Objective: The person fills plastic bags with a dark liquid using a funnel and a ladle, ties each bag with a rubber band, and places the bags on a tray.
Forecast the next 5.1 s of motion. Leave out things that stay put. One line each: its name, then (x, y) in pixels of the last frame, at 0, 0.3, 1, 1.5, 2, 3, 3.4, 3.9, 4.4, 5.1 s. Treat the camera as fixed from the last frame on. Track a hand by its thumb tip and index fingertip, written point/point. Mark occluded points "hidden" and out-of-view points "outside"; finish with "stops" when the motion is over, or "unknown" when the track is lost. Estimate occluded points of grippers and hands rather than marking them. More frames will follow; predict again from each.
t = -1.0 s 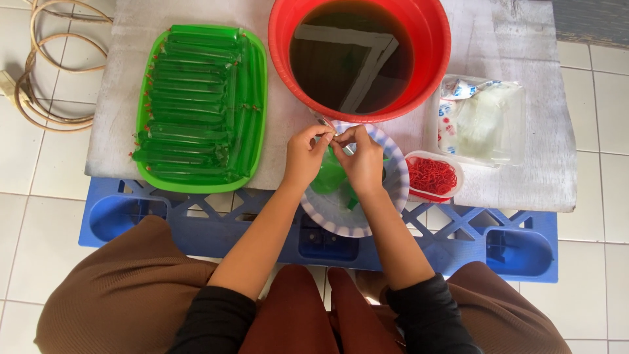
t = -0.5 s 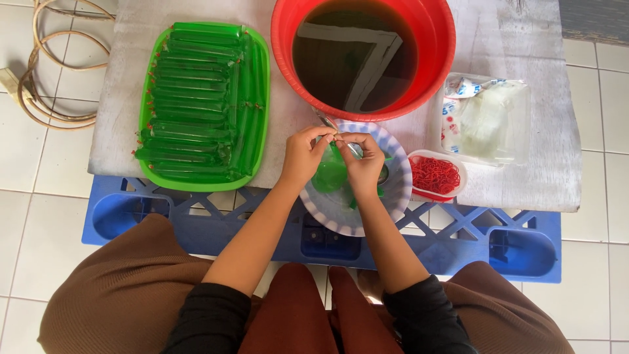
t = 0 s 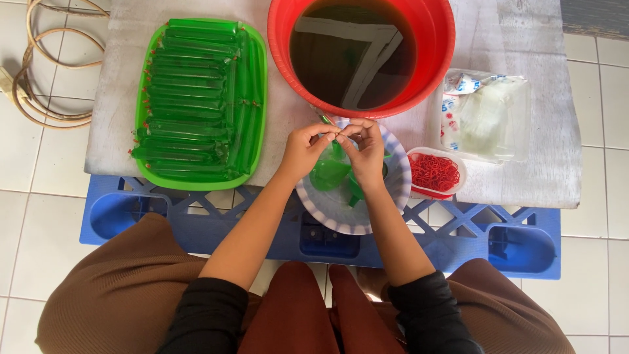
plastic tube bag of green liquid: (336, 147) (337, 148) (339, 150) (340, 150) (339, 151) (342, 148) (343, 148) (349, 151) (339, 136) (245, 113)
left hand: (337, 133)/(342, 128) (336, 137)/(341, 130) (336, 140)/(340, 137) (336, 142)/(339, 137) (334, 143)/(337, 137) (337, 134)/(339, 128) (341, 132)/(342, 131) (347, 133)/(349, 133) (318, 103)/(323, 102) (244, 122)/(236, 105)
right hand: (335, 137)/(351, 120) (335, 138)/(338, 119) (334, 140)/(338, 133) (335, 140)/(341, 130) (337, 137)/(334, 139) (340, 138)/(346, 137) (347, 142)/(350, 142) (357, 141)/(360, 142) (376, 133)/(369, 120) (256, 138)/(257, 126)

